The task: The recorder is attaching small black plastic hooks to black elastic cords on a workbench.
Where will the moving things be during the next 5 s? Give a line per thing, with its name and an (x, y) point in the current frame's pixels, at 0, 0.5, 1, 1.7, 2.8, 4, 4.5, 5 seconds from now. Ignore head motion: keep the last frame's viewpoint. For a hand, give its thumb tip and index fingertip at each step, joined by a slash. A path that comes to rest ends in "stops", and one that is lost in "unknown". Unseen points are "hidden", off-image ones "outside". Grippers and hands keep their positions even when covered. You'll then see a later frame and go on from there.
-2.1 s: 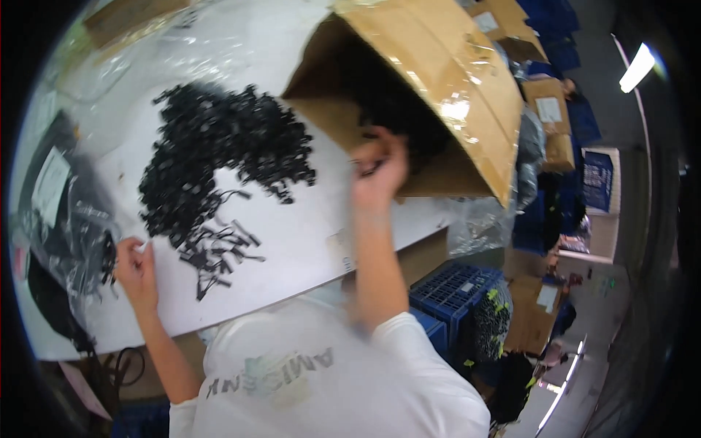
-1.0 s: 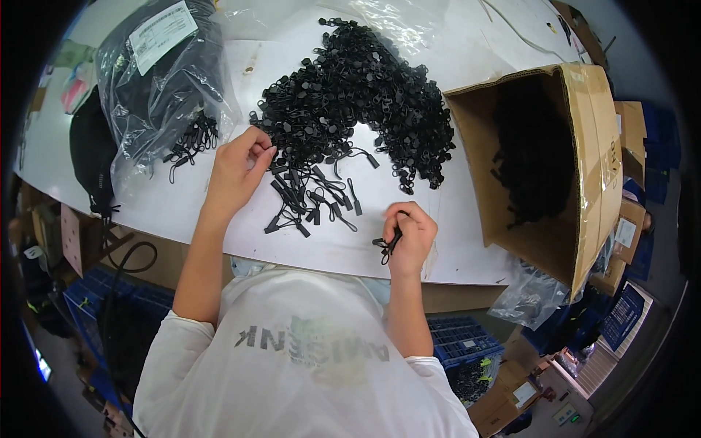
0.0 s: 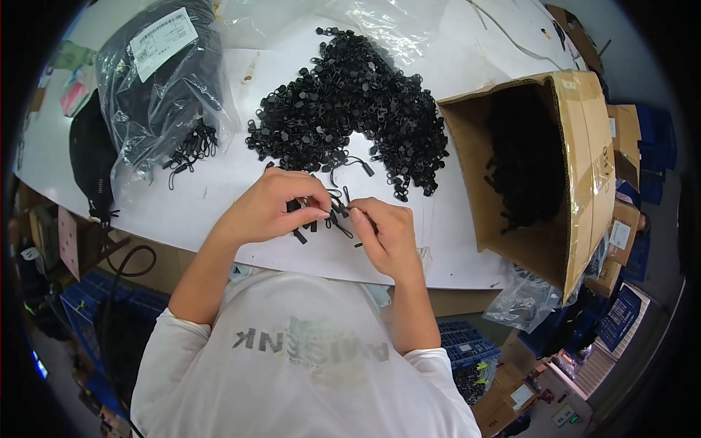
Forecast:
small black plastic hook: (330, 212) (325, 231) (327, 225) (319, 239) (321, 266) (333, 212) (334, 235) (333, 218)
black cord loop with tab: (368, 222) (364, 241) (366, 235) (354, 249) (346, 265) (348, 229) (346, 255) (345, 237)
left hand: (321, 215)/(324, 208) (315, 230)/(318, 223) (324, 220)/(326, 214) (317, 235)/(318, 230) (318, 265)/(319, 258) (331, 202)/(342, 195) (332, 228)/(337, 222) (323, 218)/(332, 210)
right hand: (353, 212)/(346, 201) (345, 234)/(339, 222) (345, 231)/(336, 223) (337, 245)/(326, 235) (327, 269)/(323, 263) (331, 222)/(340, 217) (332, 236)/(337, 234) (331, 225)/(338, 222)

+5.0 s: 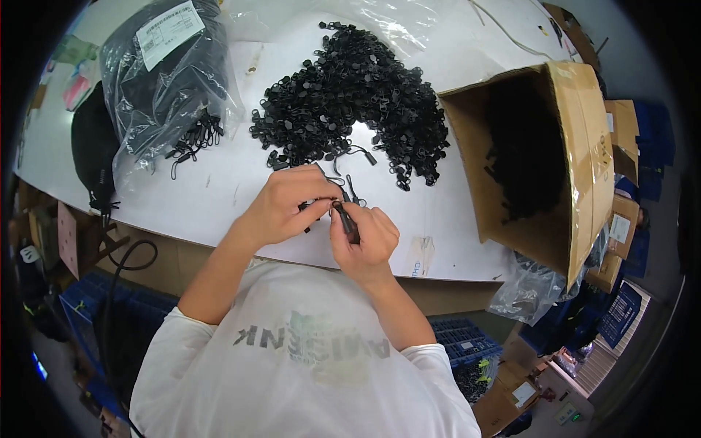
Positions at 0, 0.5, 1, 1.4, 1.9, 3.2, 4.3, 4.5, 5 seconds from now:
bunch of black cords: hidden hidden hidden hidden (350, 268) hidden (382, 239) (372, 243) hidden
small black plastic hook: (336, 205) (344, 206) (338, 216) (332, 225) (340, 218) (336, 216) hidden hidden hidden
black cord loop with tab: (348, 224) (355, 214) (347, 221) (344, 231) (353, 229) (324, 197) hidden hidden hidden
small black plastic hook: hidden hidden hidden hidden hidden hidden hidden (256, 146) (315, 189)
black cord loop with tab: hidden hidden hidden hidden hidden hidden (397, 215) (378, 199) (348, 203)
left hand: (326, 205)/(335, 197) (335, 205)/(346, 196) (342, 216)/(340, 210) (329, 217)/(324, 209) (334, 209)/(331, 205) (309, 168)/(301, 188) (245, 142)/(235, 140) (249, 149)/(243, 149) (307, 188)/(306, 183)
right hand: (335, 213)/(342, 208) (344, 209)/(352, 209) (340, 214)/(354, 217) (329, 230)/(342, 231) (340, 224)/(343, 230) (332, 222)/(340, 220) (402, 193)/(388, 204) (372, 195)/(360, 194) (335, 197)/(331, 188)

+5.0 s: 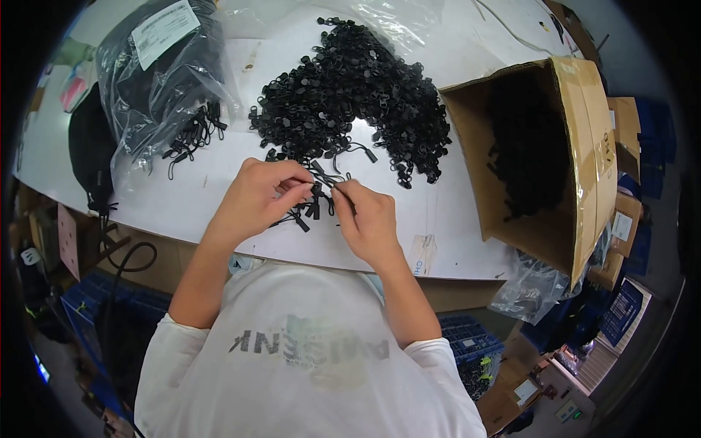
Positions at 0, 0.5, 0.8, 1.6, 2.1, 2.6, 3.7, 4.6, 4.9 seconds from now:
small black plastic hook: (314, 187) (321, 209) (323, 236) (324, 233) (325, 230) (326, 223) (344, 228) (327, 241) hidden
black cord loop with tab: (348, 201) (332, 205) (330, 216) (323, 245) (334, 239) (332, 230) (349, 241) (314, 233) hidden
left hand: (306, 187)/(305, 181) (309, 209)/(311, 201) (315, 229)/(319, 225) (322, 233)/(318, 252) (328, 218)/(334, 213) (315, 229)/(327, 217) (339, 232)/(340, 224) (307, 222)/(293, 219) (263, 168)/(247, 158)
right hand: (335, 195)/(330, 186) (337, 209)/(330, 196) (340, 237)/(333, 230) (322, 248)/(331, 241) (324, 241)/(332, 234) (329, 231)/(336, 232) (333, 238)/(345, 235) (334, 252)/(339, 246) (517, 192)/(501, 184)

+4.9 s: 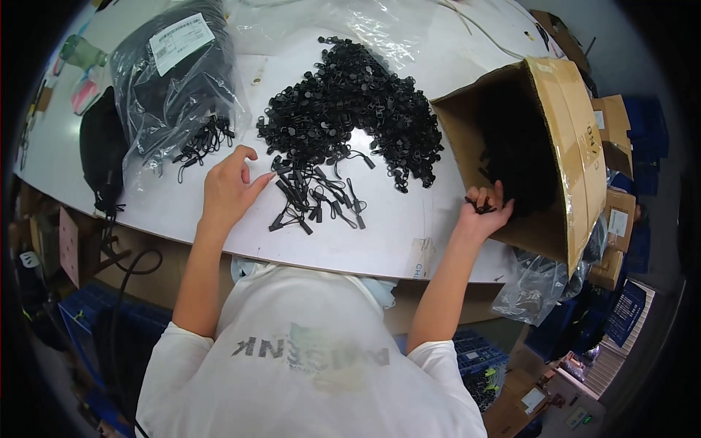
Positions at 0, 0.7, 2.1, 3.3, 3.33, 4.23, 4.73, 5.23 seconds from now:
bunch of black cords: (480, 207) (368, 226) (405, 229) hidden hidden hidden hidden hidden
small black plastic hook: hidden (263, 159) (311, 167) (351, 200) (351, 201) hidden hidden hidden
black cord loop with tab: hidden hidden hidden (363, 225) (365, 227) (325, 215) (331, 228) (352, 239)
left hand: (268, 175)/(254, 166) (261, 165)/(255, 163) (305, 166)/(304, 168) (342, 200)/(339, 194) (344, 200)/(341, 194) (330, 183)/(329, 182) (325, 192)/(324, 190) (322, 190)/(316, 191)
right hand: (509, 192)/(492, 184) (373, 199)/(375, 198) (392, 209)/(403, 227) (349, 214)/(346, 219) (348, 212)/(344, 219) (333, 219)/(331, 203) (326, 221)/(328, 218) (339, 214)/(343, 201)

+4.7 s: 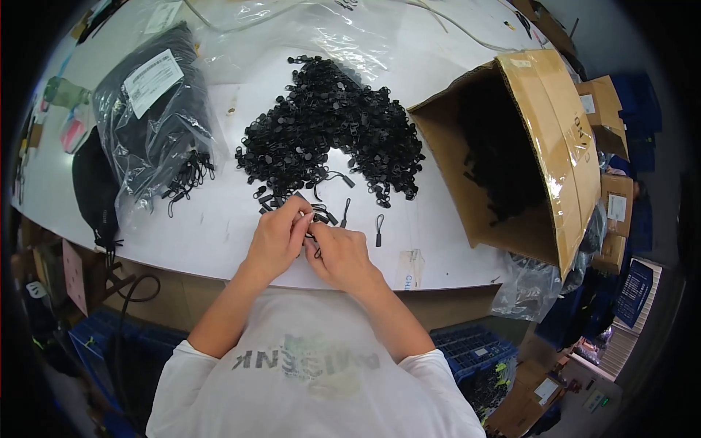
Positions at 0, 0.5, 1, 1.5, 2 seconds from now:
black cord loop with tab: (317, 249) (336, 260) (317, 260) (318, 256) (328, 255)
left hand: (307, 215)/(305, 214) (304, 214)/(298, 215) (311, 224)/(303, 228) (303, 222)/(297, 235) (308, 228)/(315, 227)
right hand: (311, 243)/(313, 239) (322, 236)/(323, 223) (316, 240)/(316, 222) (308, 238)/(314, 226) (313, 248)/(318, 244)

